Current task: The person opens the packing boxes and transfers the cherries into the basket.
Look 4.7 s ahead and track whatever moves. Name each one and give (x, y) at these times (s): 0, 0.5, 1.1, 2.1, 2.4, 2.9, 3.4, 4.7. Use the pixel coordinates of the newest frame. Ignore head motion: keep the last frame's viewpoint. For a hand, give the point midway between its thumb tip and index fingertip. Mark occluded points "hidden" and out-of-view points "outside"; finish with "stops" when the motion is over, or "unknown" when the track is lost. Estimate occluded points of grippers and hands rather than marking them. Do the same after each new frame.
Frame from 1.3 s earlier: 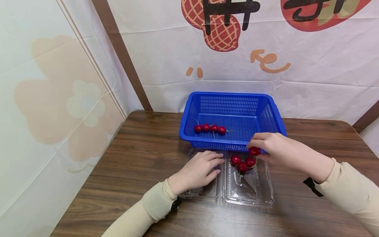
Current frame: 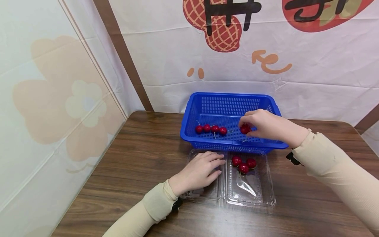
red cherry: (245, 128) (241, 124) (236, 120) (230, 119) (229, 119) (227, 118) (227, 119) (230, 128)
right hand: (235, 133) (231, 128) (226, 124) (221, 122) (220, 122) (218, 121) (219, 122) (221, 129)

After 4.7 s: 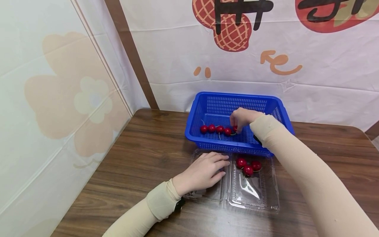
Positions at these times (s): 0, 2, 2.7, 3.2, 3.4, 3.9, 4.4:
right hand: (227, 130) (227, 131) (226, 127) (229, 122) (229, 122) (233, 121) (242, 123)

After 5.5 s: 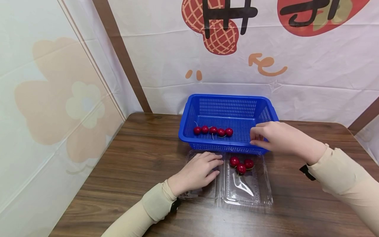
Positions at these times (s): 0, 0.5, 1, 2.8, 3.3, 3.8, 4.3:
red cherry: (241, 169) (241, 169) (241, 169) (241, 168) (243, 167) (244, 164) (245, 158)
right hand: (245, 144) (240, 157) (235, 167) (231, 169) (233, 168) (235, 166) (235, 161)

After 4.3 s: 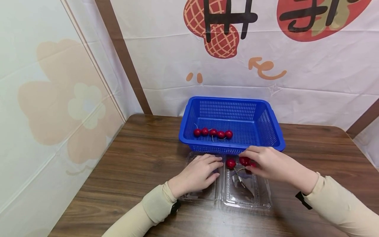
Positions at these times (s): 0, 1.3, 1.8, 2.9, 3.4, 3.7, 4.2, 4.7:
red cherry: (245, 160) (246, 133) (243, 128) (234, 122) (232, 121) stops
right hand: (235, 163) (237, 136) (234, 131) (226, 126) (223, 124) stops

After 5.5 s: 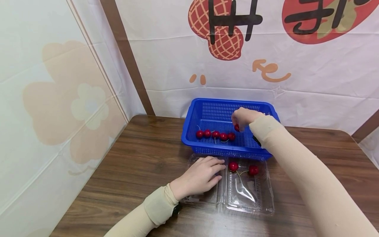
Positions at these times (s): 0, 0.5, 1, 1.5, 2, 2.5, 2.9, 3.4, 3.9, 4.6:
red cherry: (237, 127) (237, 130) (238, 132) (238, 134) (237, 135) (237, 136) stops
right hand: (229, 128) (230, 131) (230, 133) (231, 135) (229, 136) (229, 137) (228, 137) (229, 137) (229, 135) (230, 132)

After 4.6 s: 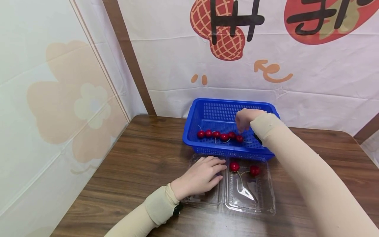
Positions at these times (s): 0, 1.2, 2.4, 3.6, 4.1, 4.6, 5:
right hand: (232, 132) (235, 124) (245, 136) (246, 160) (246, 169) stops

